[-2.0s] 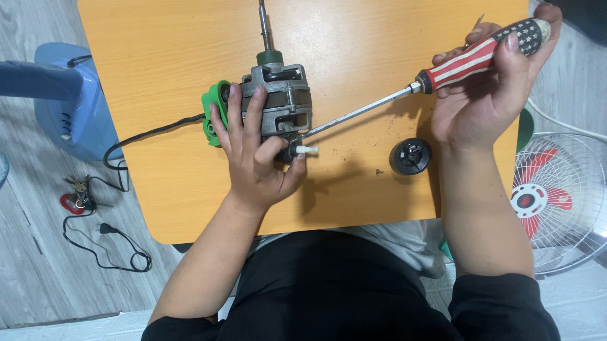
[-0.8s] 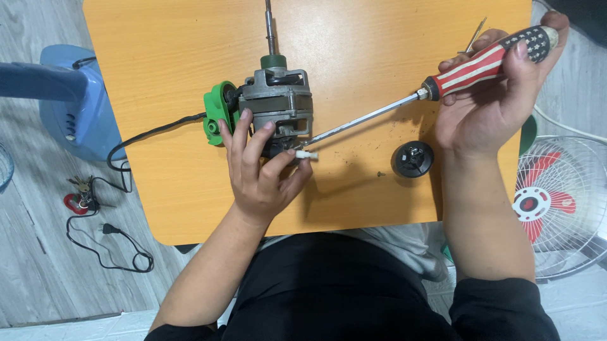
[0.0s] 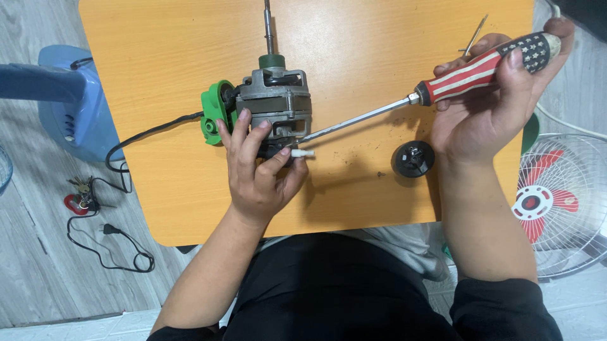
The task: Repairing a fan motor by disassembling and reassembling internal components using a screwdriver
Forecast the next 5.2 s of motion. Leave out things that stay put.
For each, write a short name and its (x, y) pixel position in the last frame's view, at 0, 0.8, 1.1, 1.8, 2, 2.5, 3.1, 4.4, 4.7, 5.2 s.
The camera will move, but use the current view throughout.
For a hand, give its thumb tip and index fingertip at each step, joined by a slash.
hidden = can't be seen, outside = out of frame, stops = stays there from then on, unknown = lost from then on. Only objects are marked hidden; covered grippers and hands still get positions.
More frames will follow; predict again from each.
screwdriver with American flag handle: (438, 89) (437, 126) (438, 137) (436, 136) (438, 139) (436, 147) (435, 141) (437, 147) (433, 143) (426, 152)
left hand: (298, 148)/(286, 152) (300, 149)/(288, 149) (310, 152)/(292, 147) (303, 153)/(291, 149) (298, 154)/(289, 152) (297, 155)/(286, 154) (298, 155)/(286, 156) (297, 156)/(290, 154) (300, 160)/(271, 159) (289, 168)/(257, 148)
right hand: (523, 68)/(563, 24) (517, 114)/(557, 76) (516, 135)/(555, 97) (526, 141)/(565, 106) (529, 144)/(569, 110) (529, 161)/(563, 120) (517, 150)/(573, 116) (521, 160)/(553, 124) (515, 149)/(538, 121) (497, 172)/(547, 136)

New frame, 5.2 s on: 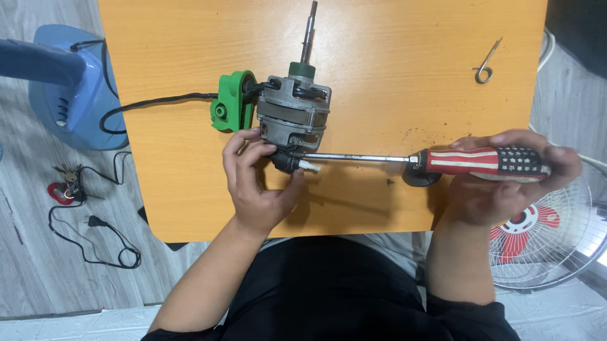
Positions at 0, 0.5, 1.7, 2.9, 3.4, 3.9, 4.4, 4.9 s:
screwdriver with American flag handle: (436, 160) (438, 170) (443, 164) (444, 168) (444, 170) (444, 169) (446, 163) (444, 160)
left hand: (299, 168)/(271, 146) (305, 169)/(280, 149) (304, 165)/(285, 147) (303, 164)/(294, 153) (302, 166)/(283, 151) (301, 163)/(296, 152) (302, 163)/(285, 144) (302, 163)/(296, 148)
right hand: (504, 184)/(557, 153) (501, 196)/(536, 168) (520, 191)/(541, 155) (512, 195)/(545, 167) (513, 196)/(538, 172) (512, 196)/(537, 168) (510, 182)/(535, 164) (506, 177)/(557, 149)

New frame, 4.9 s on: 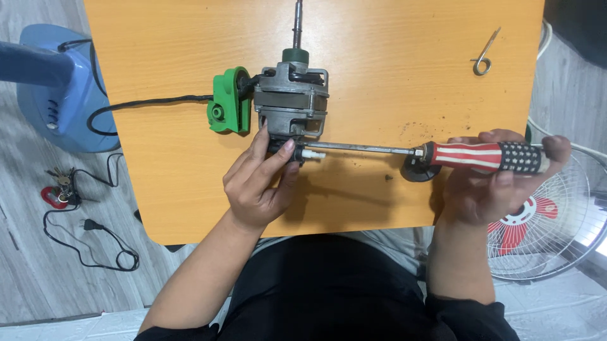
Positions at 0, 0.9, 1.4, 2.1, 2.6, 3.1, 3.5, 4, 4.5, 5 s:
screwdriver with American flag handle: (441, 154) (440, 155) (434, 151) (513, 227) (509, 233) (503, 242) (511, 228) (470, 228) (447, 220) (443, 221)
small screw: (388, 177) (388, 177) (388, 177) (388, 177) (383, 184) (343, 217) (319, 201) (298, 187) (283, 179) (283, 176)
left hand: (298, 159)/(292, 143) (304, 157)/(289, 142) (303, 157)/(288, 142) (304, 153)/(291, 136) (315, 157)/(292, 135) (343, 214)/(346, 196) (322, 215)/(333, 205) (298, 190)/(286, 182) (276, 182)/(277, 174) (273, 178)/(276, 171)
right hand: (504, 171)/(555, 141) (502, 170)/(531, 149) (508, 165)/(533, 135) (605, 256)/(581, 215) (591, 307)/(578, 231) outside/(589, 230) (470, 218)/(606, 240) (559, 274)/(587, 232) (505, 267)/(576, 240) (492, 262)/(558, 238)

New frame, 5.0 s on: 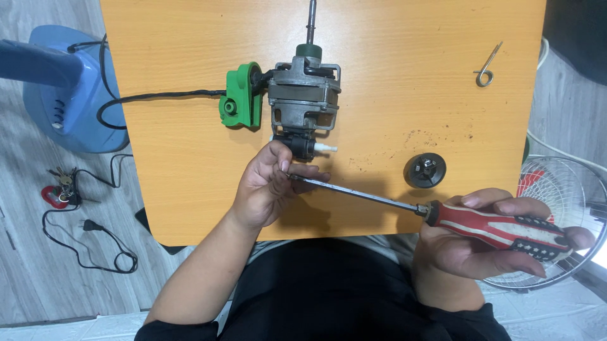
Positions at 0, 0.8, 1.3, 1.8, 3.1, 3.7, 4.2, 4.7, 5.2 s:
screwdriver with American flag handle: (447, 217) (433, 216) (420, 244) (434, 232) (454, 165) (452, 164) (449, 168) (450, 163) (446, 163)
small screw: (287, 174) (276, 167) (271, 164) (272, 176) (316, 154) stops
left hand: (280, 172)/(283, 166) (271, 170)/(272, 160) (268, 168)/(265, 158) (269, 182)/(268, 165) (314, 151)/(305, 137) (314, 152)/(306, 137) stops
right hand: (494, 257)/(560, 232) (518, 275)/(552, 241) (486, 326)/(534, 286) (478, 286)/(571, 258) (542, 183)/(556, 149) (542, 183)/(557, 150) (541, 186)/(556, 152) (546, 183)/(563, 148) (546, 182)/(563, 146)

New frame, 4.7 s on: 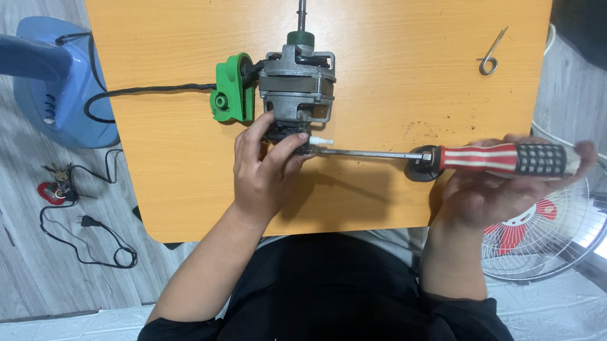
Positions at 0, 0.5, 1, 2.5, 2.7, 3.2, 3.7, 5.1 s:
right hand: (550, 179)/(569, 143) (550, 177)/(569, 140) (547, 184)/(566, 149) (532, 171)/(575, 127) (535, 174)/(551, 144) (538, 171)/(544, 137) (546, 167)/(553, 135) (529, 166)/(579, 129)

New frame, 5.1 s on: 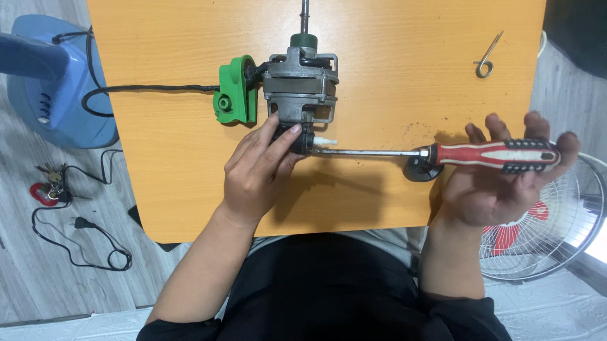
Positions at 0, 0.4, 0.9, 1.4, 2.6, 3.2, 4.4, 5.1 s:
right hand: (523, 167)/(571, 130) (527, 170)/(552, 137) (538, 174)/(548, 136) (529, 168)/(562, 129) (516, 180)/(562, 146) (525, 159)/(534, 135) (521, 158)/(535, 135) (518, 155)/(522, 140)

